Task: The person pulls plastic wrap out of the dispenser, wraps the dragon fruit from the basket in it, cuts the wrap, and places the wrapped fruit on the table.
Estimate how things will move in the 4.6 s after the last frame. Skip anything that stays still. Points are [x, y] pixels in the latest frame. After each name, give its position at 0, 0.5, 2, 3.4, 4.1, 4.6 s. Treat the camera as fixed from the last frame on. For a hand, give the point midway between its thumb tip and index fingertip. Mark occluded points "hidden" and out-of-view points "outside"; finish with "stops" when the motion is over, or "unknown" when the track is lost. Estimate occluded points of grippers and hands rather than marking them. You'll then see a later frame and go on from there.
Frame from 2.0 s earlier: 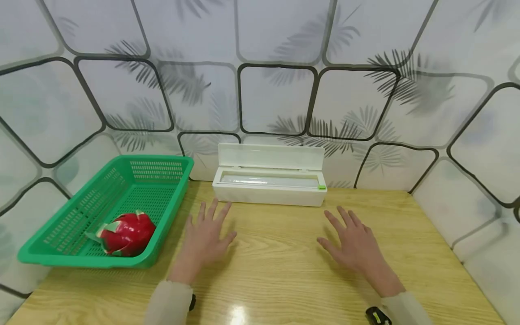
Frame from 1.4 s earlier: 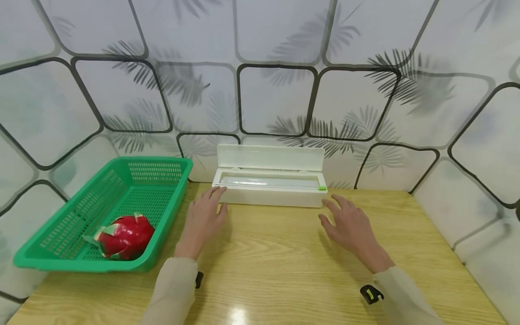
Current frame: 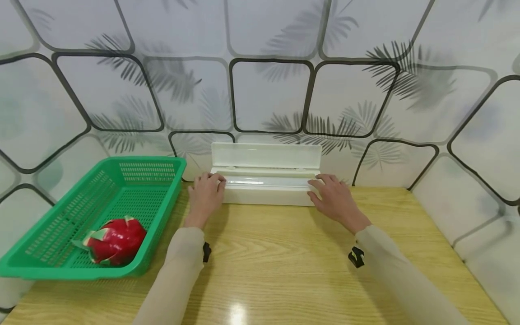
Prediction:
left hand: [225, 182] [223, 176] [226, 169] [225, 162] stops
right hand: [309, 187] [308, 186] [306, 184] [297, 181] [298, 174] [300, 177]

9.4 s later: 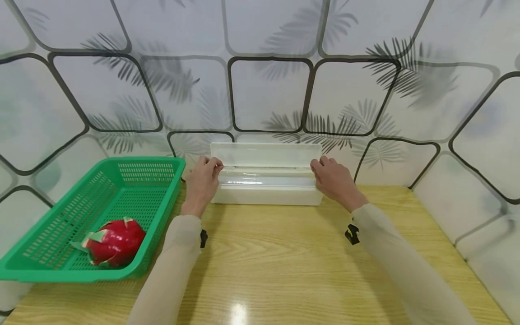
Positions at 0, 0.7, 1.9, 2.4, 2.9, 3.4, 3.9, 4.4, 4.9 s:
right hand: [315, 170] [313, 174] [315, 170] [316, 167] [318, 165] [318, 163] [319, 162] stops

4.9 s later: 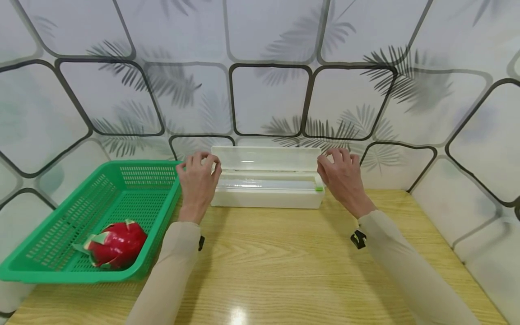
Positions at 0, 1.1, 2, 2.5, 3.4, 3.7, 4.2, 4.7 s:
clear plastic wrap: [268, 174] [267, 172] [267, 169] [267, 169] [268, 166] [267, 165] [268, 164] [268, 161]
left hand: [218, 162] [216, 159] [214, 154] [214, 154] [214, 149] [214, 147] [213, 145] [214, 141]
right hand: [321, 162] [323, 158] [323, 152] [324, 151] [325, 147] [326, 146] [327, 144] [328, 139]

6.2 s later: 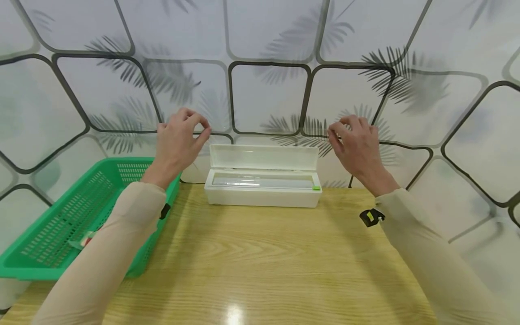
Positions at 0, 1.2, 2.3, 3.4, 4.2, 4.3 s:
clear plastic wrap: [266, 156] [267, 153] [265, 150] [267, 145] stops
left hand: [209, 130] [207, 122] [206, 115] [204, 105] [201, 96] [201, 95]
right hand: [330, 131] [330, 123] [332, 115] [336, 107] [340, 100] [340, 100]

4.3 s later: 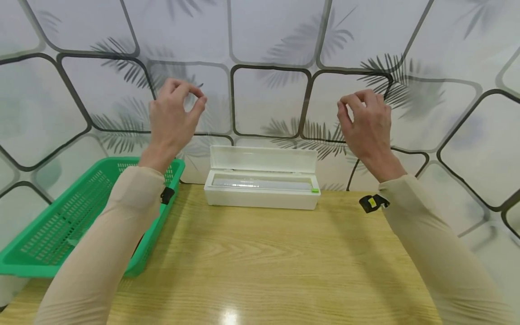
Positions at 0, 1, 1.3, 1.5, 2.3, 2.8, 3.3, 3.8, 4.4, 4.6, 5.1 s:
clear plastic wrap: [267, 145] [268, 138] [268, 137] [268, 135] [269, 131] [269, 127] [269, 124] stops
left hand: [204, 97] [203, 89] [201, 85] [202, 82] [202, 72] [203, 65] [201, 58] [199, 54] [193, 55] [191, 55] [188, 55]
right hand: [340, 104] [343, 94] [342, 92] [343, 88] [346, 79] [349, 73] [353, 68] [355, 62] [362, 62] [364, 62] [372, 66]

